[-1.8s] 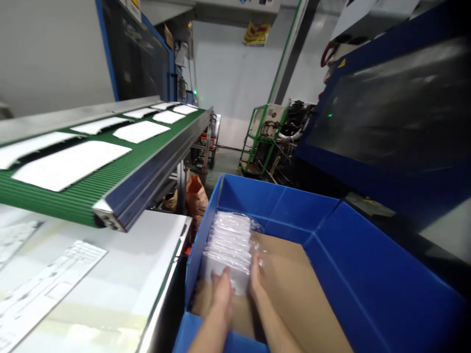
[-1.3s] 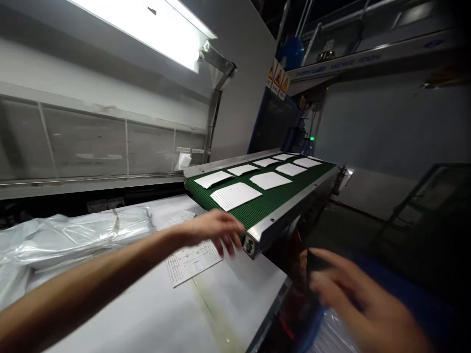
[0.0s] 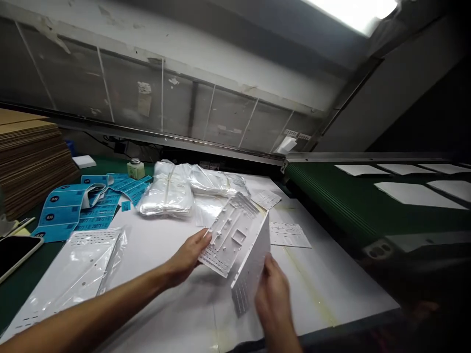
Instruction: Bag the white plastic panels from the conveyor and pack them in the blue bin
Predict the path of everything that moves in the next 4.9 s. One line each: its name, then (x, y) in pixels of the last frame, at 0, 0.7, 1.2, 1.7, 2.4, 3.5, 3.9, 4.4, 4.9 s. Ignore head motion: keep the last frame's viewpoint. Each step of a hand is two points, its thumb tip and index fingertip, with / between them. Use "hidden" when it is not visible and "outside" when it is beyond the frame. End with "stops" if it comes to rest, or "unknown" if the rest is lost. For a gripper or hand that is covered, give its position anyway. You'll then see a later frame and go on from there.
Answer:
white plastic panel: (230, 233) (234, 238) (241, 250) (258, 262) (250, 271) (250, 273) (249, 272) (240, 257) (239, 252)
white slotted plastic panel: (252, 265) (246, 258) (246, 258) (262, 261) (254, 270) (258, 270) (256, 270) (245, 251) (244, 247)
left hand: (215, 231)/(224, 235) (236, 259)/(237, 241) (237, 259)/(235, 240) (227, 221)/(236, 217) (225, 222)/(221, 218) (224, 209)/(224, 211) (228, 215)/(224, 219) (224, 218)/(222, 219) (225, 201)/(222, 205)
right hand: (267, 250)/(261, 249) (264, 259)/(265, 251) (267, 259)/(264, 251) (267, 265)/(271, 262) (271, 265)/(272, 264) (275, 266)/(269, 260) (273, 265)/(269, 260) (262, 238)/(259, 240) unknown

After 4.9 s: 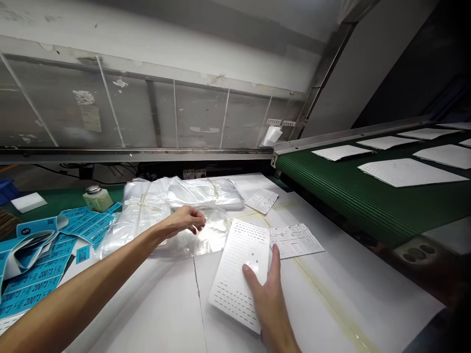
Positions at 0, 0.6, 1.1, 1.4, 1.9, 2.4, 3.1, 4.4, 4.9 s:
white plastic panel: (238, 288) (233, 283) (227, 281) (230, 293) (223, 284) (216, 286) (203, 282) (234, 318) (231, 341)
white slotted plastic panel: (240, 288) (235, 283) (228, 281) (233, 293) (224, 284) (217, 286) (204, 282) (233, 318) (230, 341)
clear plastic bag: (197, 235) (188, 239) (191, 238) (192, 241) (190, 240) (189, 244) (204, 244) (233, 293) (227, 306)
left hand: (207, 223)/(205, 228) (201, 217)/(198, 221) (206, 234)/(204, 232) (213, 236)/(208, 237) (207, 229)/(205, 231) (212, 231)/(208, 232) (211, 217)/(208, 223) (240, 236)/(229, 245) (223, 255)/(222, 247)

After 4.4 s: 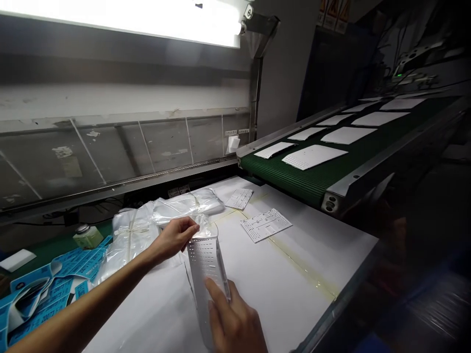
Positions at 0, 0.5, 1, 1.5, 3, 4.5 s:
white plastic panel: (208, 286) (204, 298) (209, 281) (223, 279) (215, 268) (218, 275)
white slotted plastic panel: (208, 286) (203, 298) (209, 281) (223, 280) (215, 270) (218, 276)
clear plastic bag: (206, 270) (202, 280) (211, 267) (224, 264) (219, 257) (218, 272)
left hand: (201, 226)/(197, 236) (191, 243)/(193, 239) (195, 256)/(201, 248) (207, 253)/(213, 241) (193, 232)/(193, 228) (214, 259)/(218, 246)
right hand: (218, 304)/(204, 278) (208, 288)/(192, 273) (220, 276)/(236, 251) (236, 289)/(247, 266) (236, 264)/(235, 255) (237, 263)/(243, 244)

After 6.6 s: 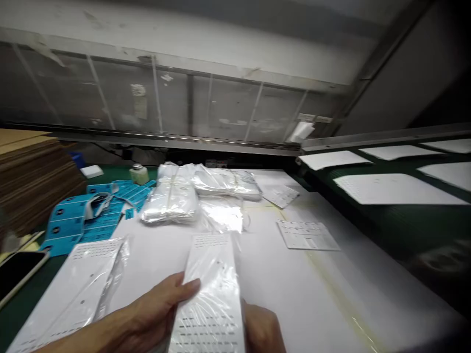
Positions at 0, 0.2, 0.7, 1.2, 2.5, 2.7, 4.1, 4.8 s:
white plastic panel: (209, 296) (235, 283) (355, 310) (354, 314) stops
white slotted plastic panel: (209, 296) (237, 283) (371, 307) (380, 322) stops
white plastic panel: (333, 159) (333, 159) (333, 159) (336, 152) (239, 292) (239, 302) hidden (251, 217)
white slotted plastic panel: (396, 189) (396, 189) (396, 189) (425, 181) (234, 304) (234, 313) hidden (253, 217)
clear plastic bag: (210, 292) (237, 277) (371, 307) (380, 322) stops
left hand: (202, 283)/(215, 279) (231, 274)/(236, 264) (331, 200)/(329, 180) (329, 163)/(338, 153) (218, 287)/(226, 284) (221, 274)/(219, 289) (233, 218)/(233, 218) (237, 208)/(234, 209)
right hand: (229, 321)/(230, 325) (284, 311)/(267, 285) (394, 329)/(389, 326) (379, 192)/(377, 190) (275, 314)/(274, 303) (280, 325)/(276, 332) unknown

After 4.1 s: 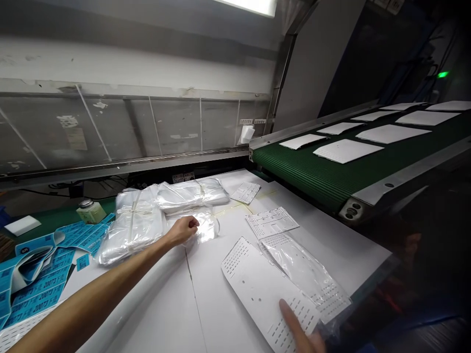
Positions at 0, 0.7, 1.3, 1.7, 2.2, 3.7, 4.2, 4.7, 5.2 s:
white plastic panel: hidden (208, 224) (219, 236) hidden hidden (212, 319) (214, 316) (205, 293) (232, 277)
white slotted plastic panel: hidden (206, 225) (218, 237) hidden hidden (212, 321) (214, 318) (205, 293) (232, 277)
clear plastic bag: (199, 227) (184, 235) (203, 241) (208, 252) (205, 239) (212, 298) (214, 295) (203, 306) (234, 285)
left hand: (197, 228)/(199, 228) (194, 218)/(194, 219) (193, 239)/(193, 240) (216, 227)/(213, 236) (204, 213)/(201, 226) (182, 333)/(193, 280) (188, 337)/(198, 305) (198, 304)/(203, 284) (232, 290)/(240, 277)

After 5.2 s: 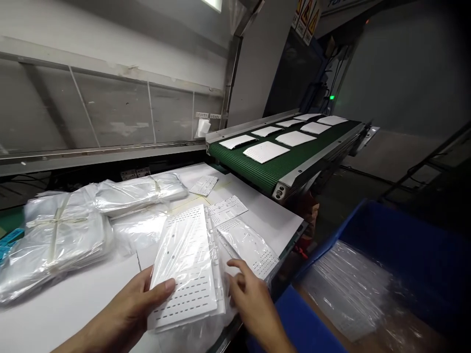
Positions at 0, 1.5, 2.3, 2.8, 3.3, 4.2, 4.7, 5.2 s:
white plastic panel: (187, 268) (250, 244) stops
white slotted plastic panel: (187, 268) (250, 244) stops
white plastic panel: (237, 141) (206, 156) (125, 317) (134, 328) (191, 281) (201, 269) (200, 266) (198, 264)
white slotted plastic panel: (266, 151) (252, 131) (147, 329) (144, 348) (196, 283) (206, 270) (205, 267) (204, 265)
clear plastic bag: (188, 275) (250, 244) stops
left hand: (177, 281)/(190, 265) (197, 145)/(201, 157) (106, 336)/(132, 293) outside/(113, 337) (142, 246)/(148, 245) (140, 242)/(139, 247) (151, 234)/(147, 236) (145, 219)/(144, 225)
right hand: (231, 275)/(225, 268) (263, 139)/(265, 136) (184, 308)/(199, 259) (180, 335)/(201, 283) (213, 275)/(216, 269) (214, 269)/(222, 264) unknown

